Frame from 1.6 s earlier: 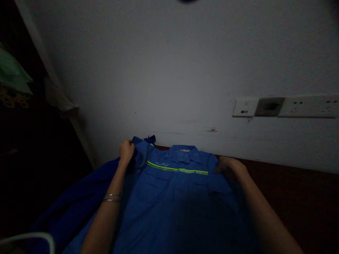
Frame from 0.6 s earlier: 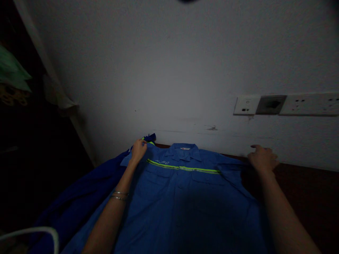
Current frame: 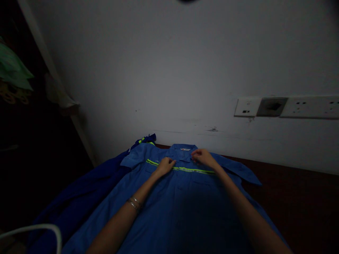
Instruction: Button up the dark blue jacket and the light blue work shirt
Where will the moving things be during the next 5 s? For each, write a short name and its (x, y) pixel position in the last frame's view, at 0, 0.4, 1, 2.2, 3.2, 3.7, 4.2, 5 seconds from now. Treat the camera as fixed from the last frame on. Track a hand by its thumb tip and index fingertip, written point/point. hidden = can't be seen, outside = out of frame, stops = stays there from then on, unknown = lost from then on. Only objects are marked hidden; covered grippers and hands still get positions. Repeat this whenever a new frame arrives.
left hand: (175, 161)/(173, 165) (176, 164)/(175, 169) (179, 165)/(180, 167) (180, 163)/(182, 163) (179, 168)/(180, 170) (179, 168)/(180, 171) (179, 169)/(179, 172) (181, 161)/(180, 165)
right hand: (194, 156)/(191, 156) (185, 167)/(182, 167) (184, 168)/(182, 166) (182, 166)/(182, 165) (182, 166)/(181, 165) (183, 166)/(183, 166) stops

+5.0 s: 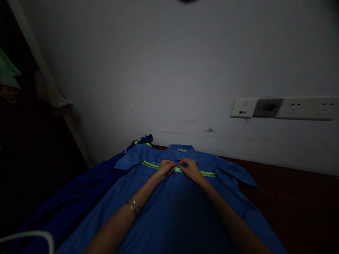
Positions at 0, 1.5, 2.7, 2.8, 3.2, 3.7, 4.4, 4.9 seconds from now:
right hand: (181, 167)/(179, 166) (183, 168)/(179, 167) (181, 166)/(180, 166) (181, 166)/(179, 165) (181, 166)/(176, 158) (182, 167)/(181, 165) stops

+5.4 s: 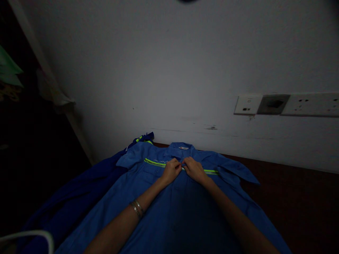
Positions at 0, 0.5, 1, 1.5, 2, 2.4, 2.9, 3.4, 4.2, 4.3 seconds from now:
left hand: (180, 166)/(183, 168) (178, 162)/(181, 162) (180, 164)/(181, 164) (177, 159)/(182, 164) (178, 165)/(181, 164) (180, 166)/(182, 163) (180, 163)/(182, 164) (180, 164)/(182, 163) stops

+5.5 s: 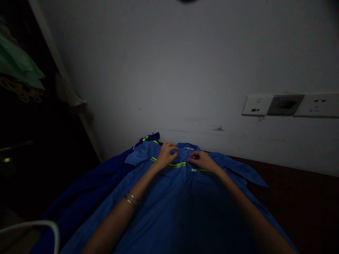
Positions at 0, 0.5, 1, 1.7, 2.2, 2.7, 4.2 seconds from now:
left hand: (177, 153)/(179, 152) (158, 166)/(161, 167) (155, 166)/(157, 167) (156, 166)/(158, 168) (157, 165)/(158, 168) (158, 170)/(158, 174) (160, 168)/(158, 174)
right hand: (189, 160)/(189, 158) (185, 161)/(182, 159) (163, 170)/(160, 171) (165, 172)/(160, 172) (164, 172)/(161, 172) (162, 167)/(161, 166) (164, 169)/(162, 168)

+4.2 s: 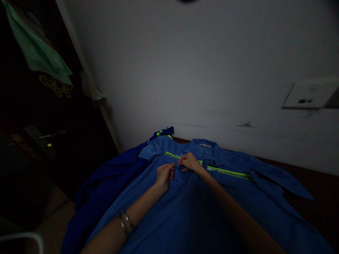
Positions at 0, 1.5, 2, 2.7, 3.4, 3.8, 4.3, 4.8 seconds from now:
left hand: (175, 163)/(173, 168) (174, 161)/(172, 169) (175, 165)/(177, 161) (177, 166)/(179, 166) (174, 164)/(174, 168) stops

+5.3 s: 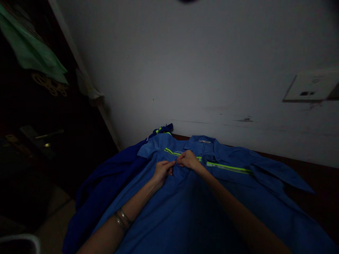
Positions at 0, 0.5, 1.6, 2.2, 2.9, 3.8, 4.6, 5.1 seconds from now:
light blue work shirt: (195, 198) (195, 198) (195, 197) (196, 198) (195, 198) (196, 198) (192, 198) (200, 204)
left hand: (176, 161)/(172, 168) (170, 160)/(176, 157) (173, 162)/(175, 161) (174, 163)/(175, 163) (174, 163)/(175, 165) (173, 162)/(175, 163) (176, 165)/(177, 166) (185, 174)/(187, 175)
right hand: (179, 162)/(177, 164) (174, 159)/(175, 158) (176, 158)/(176, 158) (175, 160)/(174, 159) (177, 159)/(174, 159) (177, 157)/(174, 157) (196, 132)/(192, 130) (236, 165)/(230, 165)

